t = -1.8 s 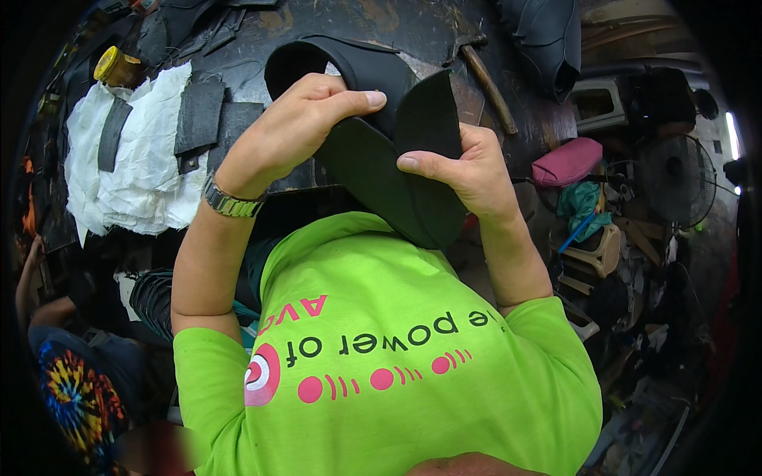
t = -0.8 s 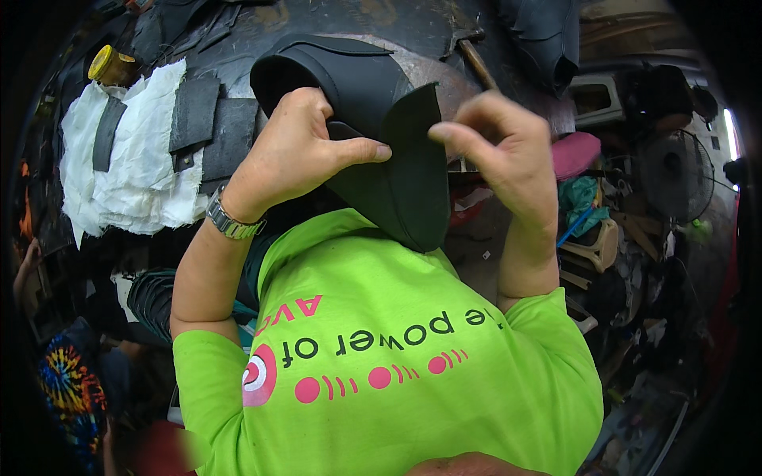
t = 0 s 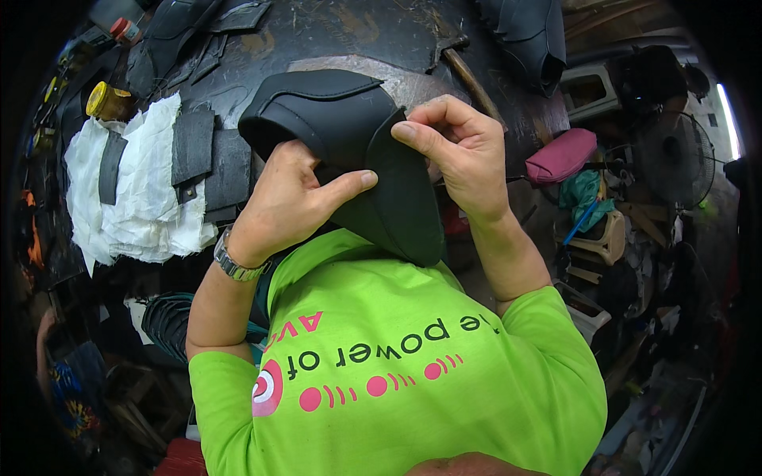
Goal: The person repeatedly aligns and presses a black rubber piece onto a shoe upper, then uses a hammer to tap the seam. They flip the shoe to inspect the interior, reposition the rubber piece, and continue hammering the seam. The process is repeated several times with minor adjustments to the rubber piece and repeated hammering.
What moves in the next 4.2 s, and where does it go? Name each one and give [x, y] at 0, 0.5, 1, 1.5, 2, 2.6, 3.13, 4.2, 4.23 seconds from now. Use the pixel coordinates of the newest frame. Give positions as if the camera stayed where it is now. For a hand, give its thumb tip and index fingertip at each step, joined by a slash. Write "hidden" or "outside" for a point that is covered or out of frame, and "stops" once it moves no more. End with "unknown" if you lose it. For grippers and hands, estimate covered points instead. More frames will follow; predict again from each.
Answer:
black shoe upper with teal lining: [357, 152] [356, 156] [352, 158] [351, 159] [354, 159] [356, 155] [344, 159] stops
left hand: [373, 175]/[368, 146] [364, 185]/[361, 135] [361, 185]/[354, 130] [360, 174]/[336, 131] [342, 189]/[301, 167] [338, 185]/[320, 170] [336, 181]/[314, 173] [316, 180]/[305, 173] [316, 180]/[305, 174]
right hand: [399, 131]/[404, 130] [387, 128]/[389, 127] [378, 117]/[375, 115] [349, 137]/[336, 134] [355, 127]/[342, 126] [360, 116]/[346, 112] [350, 178]/[338, 133] stops

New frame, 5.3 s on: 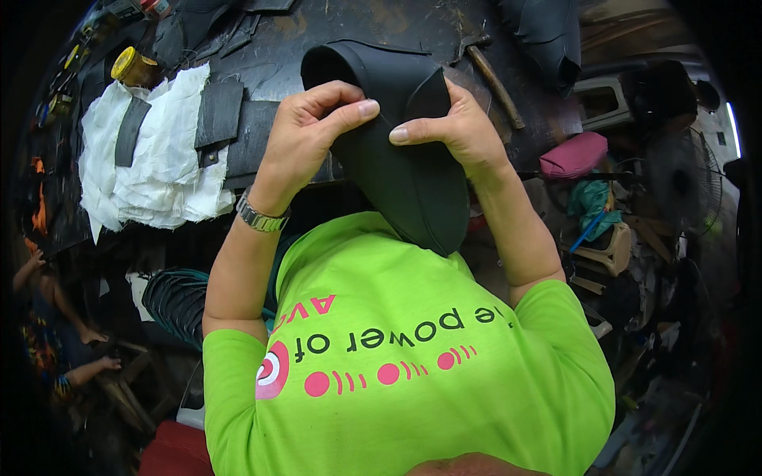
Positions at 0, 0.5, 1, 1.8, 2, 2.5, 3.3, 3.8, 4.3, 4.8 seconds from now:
black shoe upper with teal lining: [393, 137] [406, 91] [389, 100] [396, 103] [390, 104] [353, 53] [380, 98] [381, 98] [385, 101] [386, 94]
wooden-handled hammer: [492, 81] [492, 81] [492, 81] [492, 81] [492, 81] [492, 81] [484, 67] [464, 114] [414, 132] [432, 116]
left hand: [372, 111]/[369, 108] [369, 102]/[356, 67] [354, 88]/[342, 71] [390, 59]/[384, 52] [380, 57]/[377, 52] [351, 106]/[347, 89] [349, 171]/[370, 130] [347, 171]/[369, 132] [290, 136]/[296, 105] [308, 107]/[317, 79]
right hand: [394, 137]/[389, 87] [442, 81]/[443, 53] [422, 83]/[430, 68] [406, 87]/[413, 69] [402, 90]/[407, 67] [414, 115]/[404, 91] [491, 82]/[493, 60] [470, 146]/[480, 93] [428, 165]/[415, 117] [431, 150]/[427, 112]

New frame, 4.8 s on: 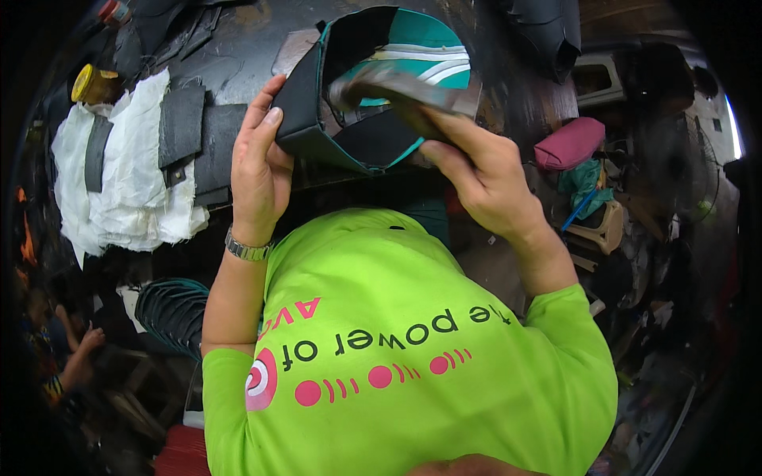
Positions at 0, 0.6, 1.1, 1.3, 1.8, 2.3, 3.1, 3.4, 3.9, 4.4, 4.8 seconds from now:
black shoe upper with teal lining: [363, 86] [375, 86] [391, 75] [398, 78] [400, 81] [304, 44] [357, 86] [572, 48] [547, 34] [552, 44] [552, 44]
wooden-handled hammer: [417, 109] [475, 91] [448, 98] [441, 111] [477, 122] [491, 78] [481, 106] stops
left hand: [274, 109]/[285, 74] [294, 86]/[307, 51] [299, 55]/[317, 31] [312, 51]/[323, 39] [314, 57]/[325, 52] [255, 54]/[268, 24] [275, 170]/[294, 157] [307, 162]/[329, 151] [325, 153]/[342, 145] [348, 138]/[350, 118] [352, 145]/[353, 124]
right hand: [417, 149]/[410, 106] [452, 140]/[458, 94] [456, 133]/[453, 90] [456, 133]/[459, 89] [439, 172]/[442, 130] [490, 107]/[502, 83] [398, 152]/[405, 131] [550, 98]/[564, 89] [535, 74]/[578, 54] outside outside

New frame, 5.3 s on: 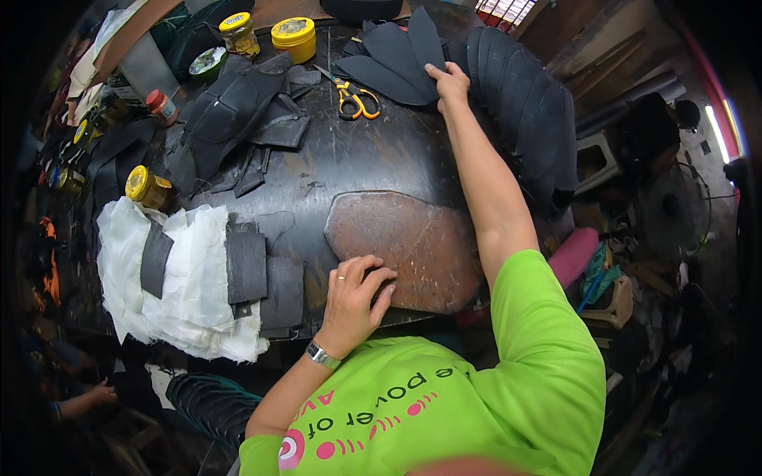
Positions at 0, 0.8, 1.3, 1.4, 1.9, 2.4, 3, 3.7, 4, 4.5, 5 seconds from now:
black vamp piece with teal lining: [405, 59] [416, 157] [418, 159] [430, 158] [400, 174] [399, 186] [405, 223] [408, 194] [374, 246] [377, 260] [375, 265]
black stitched heel panel: [232, 107] [232, 107] [222, 80] [202, 79] [213, 151] [329, 171] [350, 130] hidden hidden hidden hidden
crumpled white tape wad: hidden hidden hidden hidden hidden hidden hidden [376, 161] [368, 252] [481, 180] hidden
yellow tape backing strip: hidden [347, 151] [347, 151] [345, 152] [367, 118] [377, 140] [379, 193] [356, 223] [346, 235] [357, 263] [372, 267]
left hand: [389, 290]/[389, 275] [268, 139]/[243, 101] [229, 110]/[198, 86] [219, 99]/[190, 85] [199, 122]/[160, 116] [346, 145]/[336, 143] [363, 124]/[362, 134] [341, 193]/[348, 178] [333, 267]/[348, 267] [324, 285]/[343, 279] [340, 289]/[359, 288]
right hand: [421, 66]/[436, 63] [403, 207]/[397, 173] [379, 179]/[385, 166] [360, 158]/[368, 150] [364, 133]/[364, 132] [378, 156]/[375, 147] [393, 212]/[388, 203] [501, 130]/[502, 103] [390, 249]/[381, 224] [492, 190]/[478, 172] [451, 320]/[437, 300]

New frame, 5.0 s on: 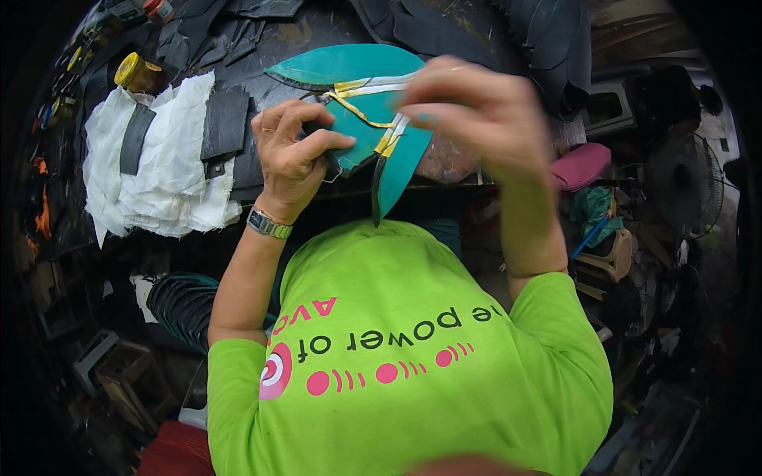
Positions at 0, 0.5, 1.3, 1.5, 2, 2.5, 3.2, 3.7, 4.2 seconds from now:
black vamp piece with teal lining: [363, 107] [373, 111] [320, 67] [296, 46] [401, 87] [410, 120] stops
black vamp piece with teal lining: [441, 33] [441, 33] [444, 35] [443, 25] [464, 25] [428, 22] [428, 35] [457, 28] [457, 28]
black stitched heel panel: hidden hidden outside hidden hidden hidden [356, 30] [282, 17] [270, 43]
yellow tape backing strip: [361, 115] [372, 92] hidden hidden hidden hidden hidden hidden hidden
left hand: [325, 146]/[345, 141] [331, 153]/[351, 153] [223, 109]/[208, 82] [211, 112]/[198, 87] [325, 85]/[327, 65] outside [349, 11]/[344, 18] [252, 17]/outside [244, 47]/[247, 29]
right hand: [448, 136]/[431, 115] [406, 87]/[400, 83] [421, 80]/[424, 46] [419, 49]/[414, 33] outside [451, 2]/outside [458, 28]/[462, 20] [405, 59]/[401, 27] [373, 203]/[335, 203]

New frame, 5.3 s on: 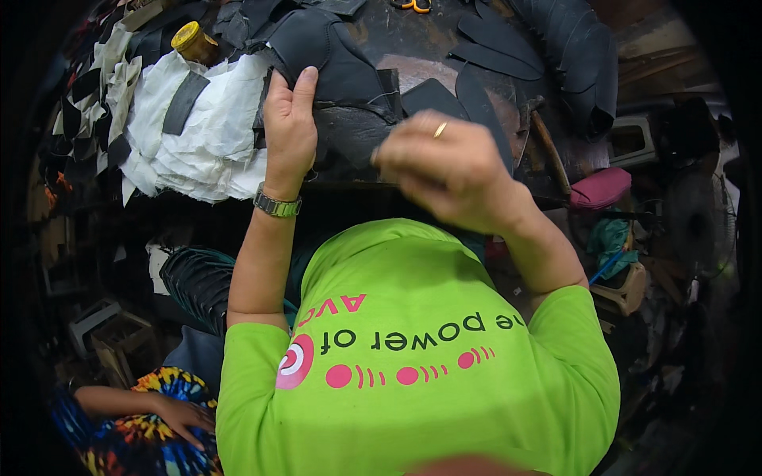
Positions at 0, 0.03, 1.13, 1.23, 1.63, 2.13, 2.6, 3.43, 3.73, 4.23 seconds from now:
black vamp piece with teal lining: [452, 105] [452, 105] [452, 105] [452, 105] [452, 105] [452, 105] [452, 105] [475, 138] [542, 163] [480, 204]
black stitched heel panel: [331, 71] [331, 72] [342, 80] [351, 83] [365, 73] [357, 71] [330, 78] [365, 45] [414, 83] [392, 101]
left hand: [309, 68]/[309, 43] [313, 69]/[313, 43] [322, 72]/[325, 51] [330, 72]/[332, 52] [361, 84]/[355, 61] [357, 87]/[351, 84] [328, 85]/[304, 49] [355, 54]/[337, 26] [409, 92]/[383, 73] [395, 127]/[372, 142]
right hand: [395, 192]/[382, 177] [396, 162]/[387, 145] [423, 186]/[401, 180] [408, 201]/[391, 195] [386, 145]/[385, 142] [377, 144]/[377, 133] [431, 129]/[424, 85] [490, 117]/[490, 97] [555, 127]/[549, 112] [458, 167]/[456, 162]

